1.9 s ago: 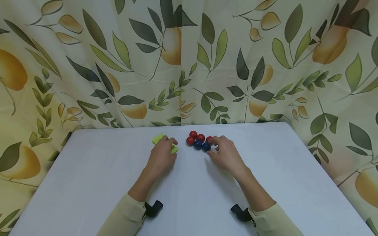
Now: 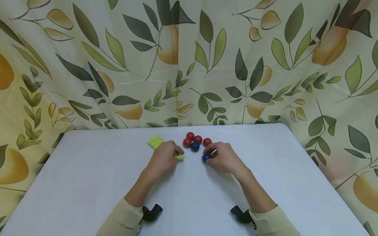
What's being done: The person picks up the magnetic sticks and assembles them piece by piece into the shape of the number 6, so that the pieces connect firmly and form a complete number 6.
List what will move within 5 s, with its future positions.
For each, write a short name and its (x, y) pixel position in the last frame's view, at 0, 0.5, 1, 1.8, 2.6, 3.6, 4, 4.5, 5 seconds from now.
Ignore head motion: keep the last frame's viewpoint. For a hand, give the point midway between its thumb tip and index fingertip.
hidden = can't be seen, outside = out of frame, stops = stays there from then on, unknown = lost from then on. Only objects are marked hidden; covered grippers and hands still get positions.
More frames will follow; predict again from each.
lime green magnetic stick: (178, 157) (185, 162) (188, 162) stops
red magnetic ball: (187, 143) (187, 143) (187, 143) (187, 143) (187, 143) (187, 142) (187, 142) (184, 145) (178, 150)
left hand: (187, 157) (195, 161) (199, 162) (201, 162) (199, 161) (196, 143) (197, 143) (193, 145) (188, 151)

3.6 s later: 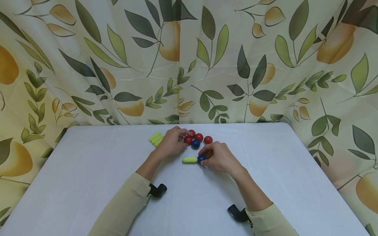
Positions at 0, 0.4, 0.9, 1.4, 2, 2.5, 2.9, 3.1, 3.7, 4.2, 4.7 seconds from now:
red magnetic ball: (188, 140) (188, 140) (185, 143) (179, 148) (175, 154) (176, 156) stops
left hand: (197, 141) (197, 141) (194, 143) (188, 148) (185, 155) (186, 157) (187, 158) (187, 158) (187, 158) (186, 158) (181, 154)

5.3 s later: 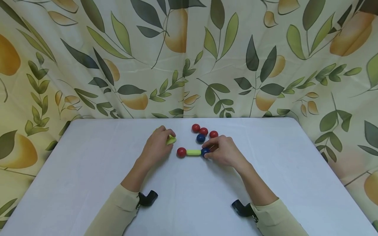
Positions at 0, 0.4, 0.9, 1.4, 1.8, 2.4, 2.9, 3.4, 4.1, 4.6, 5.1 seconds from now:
lime green magnetic stick: (171, 141) (171, 141) (171, 143) (172, 144) (172, 145) (172, 147) (173, 151) (177, 160) (181, 165) stops
left hand: (180, 141) (180, 143) (180, 143) (181, 145) (182, 145) (181, 148) (182, 149) (185, 155) (188, 161) stops

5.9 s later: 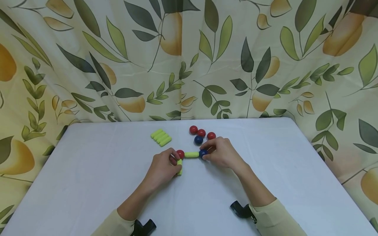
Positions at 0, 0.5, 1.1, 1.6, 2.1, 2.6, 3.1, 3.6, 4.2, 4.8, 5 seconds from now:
left hand: (186, 163) (185, 161) (189, 153) stops

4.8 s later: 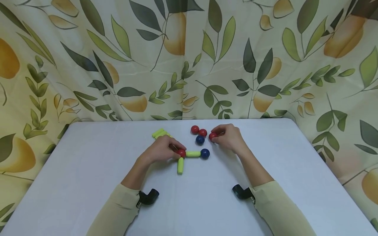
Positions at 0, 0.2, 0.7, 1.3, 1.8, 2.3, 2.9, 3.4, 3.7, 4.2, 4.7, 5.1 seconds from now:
red magnetic ball: (213, 137) (213, 137) (214, 140) (207, 151) (193, 169) (186, 179) (182, 179) stops
right hand: (219, 136) (219, 136) (220, 138) (213, 151) (198, 169) (191, 179) (186, 177) (186, 177) (185, 177) (191, 172) (209, 152) (211, 153)

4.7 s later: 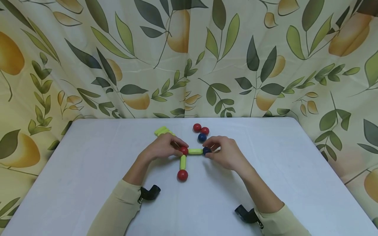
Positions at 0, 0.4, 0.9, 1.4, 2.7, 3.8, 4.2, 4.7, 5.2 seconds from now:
lime green magnetic stick: hidden hidden hidden hidden (171, 137) (174, 139) (179, 150) (180, 164) (183, 182)
left hand: (192, 150) (192, 151) (191, 151) (184, 143) (180, 138) (183, 139) (187, 148) (188, 161) (191, 178)

